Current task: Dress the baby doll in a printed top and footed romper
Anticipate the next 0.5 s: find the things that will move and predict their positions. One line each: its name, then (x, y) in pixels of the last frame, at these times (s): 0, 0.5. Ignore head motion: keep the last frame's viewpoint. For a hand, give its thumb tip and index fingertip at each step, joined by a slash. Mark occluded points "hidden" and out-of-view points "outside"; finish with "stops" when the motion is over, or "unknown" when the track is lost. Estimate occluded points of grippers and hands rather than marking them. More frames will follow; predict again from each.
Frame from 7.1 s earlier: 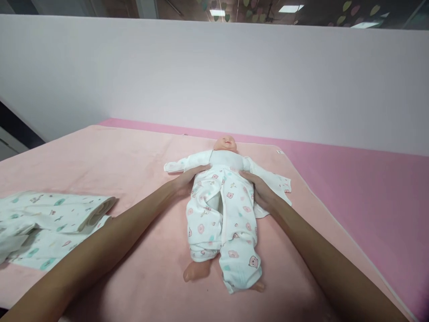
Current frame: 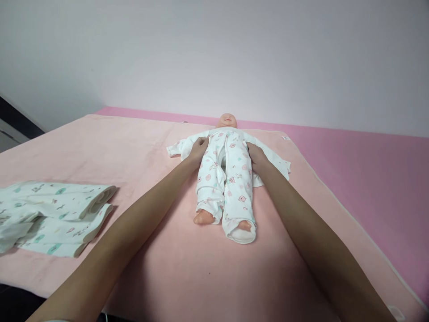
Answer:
left hand: (211, 136)/(209, 142) (194, 204)/(192, 194)
right hand: (242, 141)/(244, 147) (214, 222)/(221, 217)

